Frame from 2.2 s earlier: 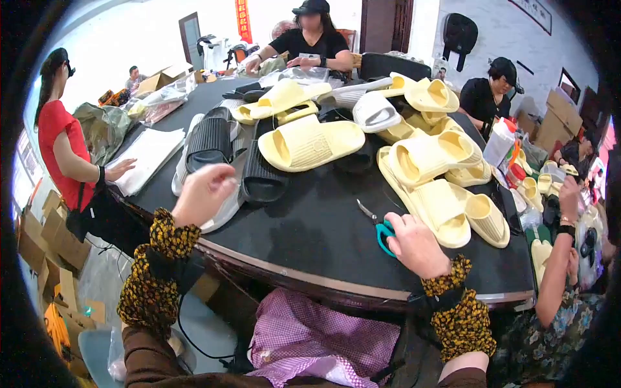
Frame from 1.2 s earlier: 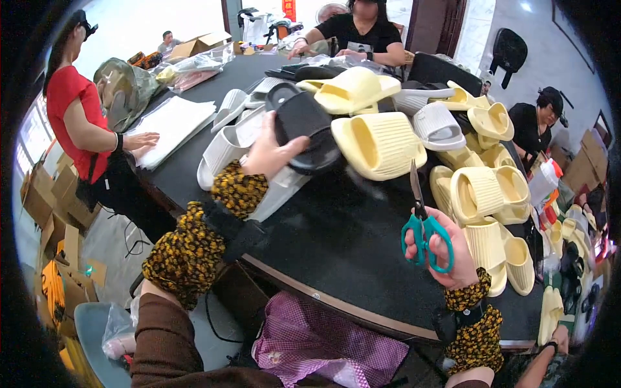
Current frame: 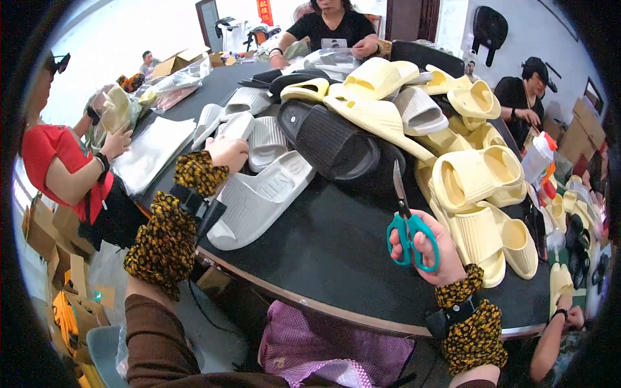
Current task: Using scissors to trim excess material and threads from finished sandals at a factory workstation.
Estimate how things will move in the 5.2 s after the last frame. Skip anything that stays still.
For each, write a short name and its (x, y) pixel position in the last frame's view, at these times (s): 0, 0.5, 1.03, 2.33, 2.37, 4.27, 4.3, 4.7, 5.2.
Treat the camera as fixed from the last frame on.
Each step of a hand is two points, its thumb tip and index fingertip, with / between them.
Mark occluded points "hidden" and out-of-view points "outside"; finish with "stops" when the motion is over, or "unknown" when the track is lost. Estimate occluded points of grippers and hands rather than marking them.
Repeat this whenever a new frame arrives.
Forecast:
teal-handled scissors: (408, 221) (396, 226) hidden (472, 253) (470, 261) (403, 300) (404, 301) (412, 299) (416, 290)
light gray ribbed sandal: (247, 102) (247, 102) (242, 102) (344, 136) (351, 144) (379, 179) (380, 179) (375, 182) (375, 182)
light gray ribbed sandal: (207, 123) (200, 123) (209, 117) (331, 200) (331, 201) (347, 218) (348, 218) (350, 226) (350, 226)
light gray ribbed sandal: (231, 136) (217, 165) stops
thin plastic tie: hidden hidden hidden (381, 191) (385, 199) (382, 264) (384, 264) (386, 271) (396, 282)
left hand: (242, 158)/(244, 156) (193, 122)/(192, 121) (213, 129)/(214, 119) (381, 216)/(388, 214) (382, 228)/(389, 224) (363, 271)/(372, 265) (364, 271)/(372, 265) (367, 279)/(373, 272) (377, 284)/(383, 280)
right hand: (415, 233)/(402, 213) (413, 236)/(390, 225) unknown

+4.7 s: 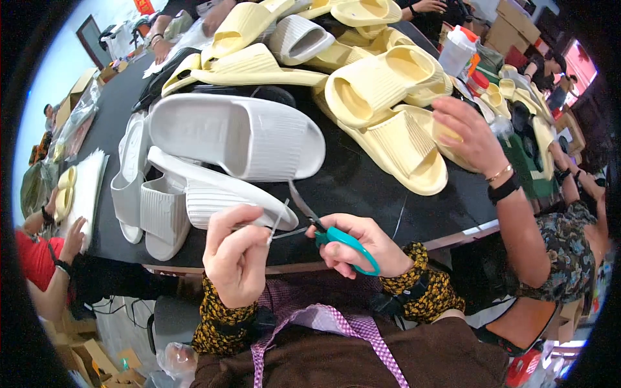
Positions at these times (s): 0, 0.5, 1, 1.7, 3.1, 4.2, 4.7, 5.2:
teal-handled scissors: (326, 235) (328, 224) (329, 205) (356, 205) (347, 226) (348, 214) (348, 209) (352, 210)
light gray ribbed sandal: (238, 136) (238, 136) (238, 136) (238, 136) (250, 162) (293, 151) (296, 149) (300, 154)
thin plastic tie: (278, 221) (280, 234) (253, 290) hidden hidden hidden hidden hidden
left hand: (264, 234)/(262, 228) (263, 241)/(264, 237) (229, 286)/(235, 282) (171, 295)/(170, 285) (218, 185)/(208, 176) (264, 165)/(269, 162) (271, 186)/(274, 185) (285, 178)/(280, 189)
right hand: (323, 249)/(308, 236) (315, 247)/(321, 209) (315, 216)/(324, 179) (339, 221)/(350, 180) (342, 237)/(346, 209) (339, 226)/(349, 196) (339, 220)/(352, 192) (344, 220)/(355, 194)

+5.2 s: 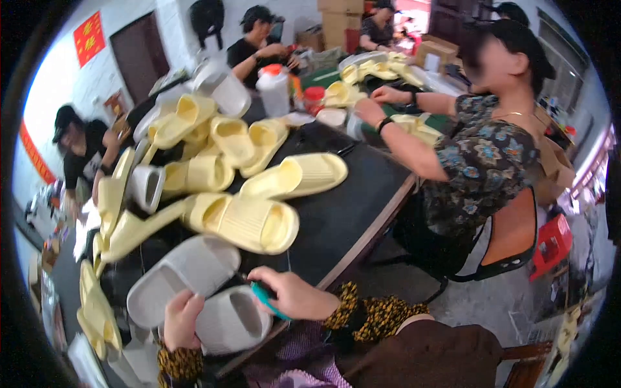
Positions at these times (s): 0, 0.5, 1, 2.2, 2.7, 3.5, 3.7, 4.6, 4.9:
teal-handled scissors: (258, 290) (268, 280) (271, 266) (259, 293) (270, 256) (338, 222) (337, 229) (253, 228) (247, 239)
light gray ribbed sandal: (184, 278) (181, 276) (168, 271) (173, 279) (188, 290) (253, 280) (272, 291) (241, 287) (233, 297)
light gray ribbed sandal: (231, 320) (231, 320) (231, 320) (231, 320) (231, 320) (231, 320) (231, 320) (201, 344) (199, 345)
left hand: (197, 297)/(201, 306) (184, 293)/(192, 288) (173, 319)/(168, 300) (206, 336)/(180, 310) (212, 342)/(197, 320) (226, 352)/(224, 330) (234, 361)/(233, 343) (224, 373)/(179, 337) (223, 373)/(178, 339)
right hand: (257, 301)/(252, 277) (266, 293)/(260, 269) (264, 284)/(262, 254) (265, 309)/(252, 279) (260, 279)/(262, 243) (330, 241)/(328, 213) (332, 248)/(325, 223) (255, 251)/(249, 231) (246, 260)/(243, 245)

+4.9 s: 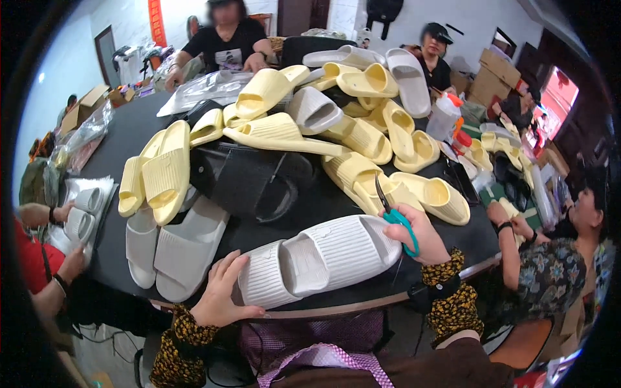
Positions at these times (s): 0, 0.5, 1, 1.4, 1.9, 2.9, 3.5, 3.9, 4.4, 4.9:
teal-handled scissors: (394, 216) (404, 232) (401, 253) (405, 252) (404, 255) (403, 251) (403, 255) (403, 254) (397, 257) (405, 255)
light gray ribbed sandal: (335, 254) (320, 242) (340, 238) stops
light gray ribbed sandal: (264, 276) (261, 272) (291, 248) stops
left hand: (261, 314)/(243, 257) (250, 303)/(228, 255) (356, 386)/(392, 333) (344, 384)/(372, 341) (360, 314)/(381, 263) (377, 315)/(387, 274) (423, 251)/(427, 229) (431, 233)/(430, 217) (426, 239)/(416, 220) (420, 226)/(389, 236)
right hand: (385, 232)/(381, 218) (397, 241)/(396, 224) (393, 261)/(391, 243) (396, 257)/(395, 241) (394, 262)/(394, 246) (395, 260)/(395, 243) (396, 261)/(394, 246) (394, 259)/(392, 243) (386, 265)/(386, 244) (398, 266)/(397, 245)

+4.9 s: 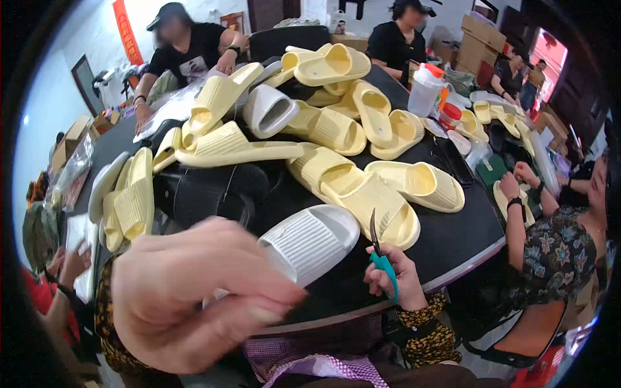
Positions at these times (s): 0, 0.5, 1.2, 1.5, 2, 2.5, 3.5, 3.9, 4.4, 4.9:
teal-handled scissors: (380, 259) (371, 259) (365, 259) (365, 259) (371, 259) (382, 258) (384, 257) (384, 259) (379, 259) (376, 260)
light gray ribbed sandal: (306, 242) (306, 242) (312, 259) (315, 262) (272, 237) (353, 109) stops
light gray ribbed sandal: (225, 282) (225, 282) (244, 308) (258, 326) (243, 325) (379, 150) (386, 155) stops
yellow ribbed sandal: (233, 149) (233, 149) (233, 149) (233, 149) (233, 149) (233, 149) (254, 139) (294, 141) (261, 48) (359, 115)
yellow ribbed sandal: (221, 98) (221, 98) (221, 98) (221, 98) (221, 98) (221, 98) (221, 98) (205, 132) (241, 165) (251, 153)
left hand: (284, 312)/(276, 300) (218, 285)/(196, 233) (244, 324)/(224, 250) (262, 329)/(250, 259) (234, 303)/(228, 243) (352, 128)/(328, 108) (240, 164)/(229, 155) (272, 157)/(256, 149) (247, 63)/(238, 74) (370, 123)/(365, 112)
right hand: (372, 272)/(371, 248) (366, 271)/(362, 249) (359, 274)/(357, 249) (360, 272)/(356, 248) (363, 272)/(363, 247) (372, 266)/(372, 248) (373, 263)/(375, 245) (373, 264)/(375, 245) (371, 267)/(371, 246) (368, 268)/(368, 248)

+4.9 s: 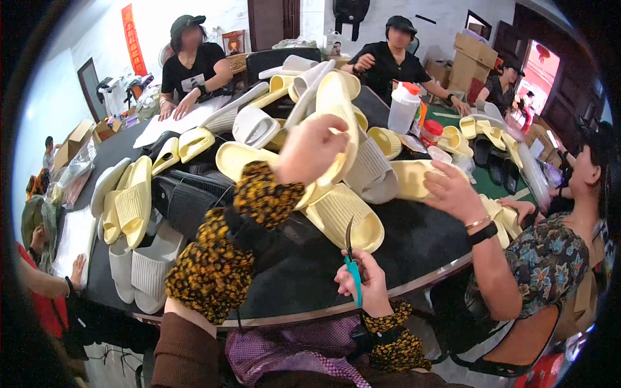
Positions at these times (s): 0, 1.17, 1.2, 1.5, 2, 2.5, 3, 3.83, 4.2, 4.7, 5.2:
teal-handled scissors: (351, 264) (355, 265) (355, 264) (358, 265) (354, 257) (344, 219) (372, 187) (364, 154) (368, 135) (300, 186) (295, 191)
black ribbed sandal: (194, 202) (194, 202) (194, 202) (194, 202) (197, 210) (257, 201) (338, 107) (309, 176) stops
yellow ribbed sandal: (332, 131) (317, 134) (316, 134) (300, 148) (300, 148) (300, 148) hidden hidden hidden hidden hidden
yellow ribbed sandal: (243, 162) (363, 139) (363, 138) (355, 136) (355, 136) (355, 136) hidden hidden hidden hidden hidden
tied pair of yellow sandals: (127, 204) (127, 204) (127, 204) (127, 204) (127, 204) (127, 204) (127, 204) (127, 204) (129, 210) (136, 186) (220, 219)
left hand: (342, 138)/(340, 129) (345, 149)/(348, 125) (344, 147)/(347, 121) (282, 140)/(284, 115) (186, 201)/(184, 191) (244, 184)/(242, 169) (305, 87)/(301, 68) (237, 188)/(235, 168) (126, 230)/(125, 227) (126, 178)/(126, 177) (256, 234)/(259, 231)
right hand: (342, 270)/(344, 252) (343, 271)/(348, 253) (343, 270)/(348, 253) (345, 268)/(351, 252) (344, 263)/(347, 249) (332, 234)/(328, 205) (366, 198)/(351, 171) (351, 155)/(360, 134) (358, 135)/(363, 120) (287, 192)/(288, 166) (292, 195)/(282, 184)

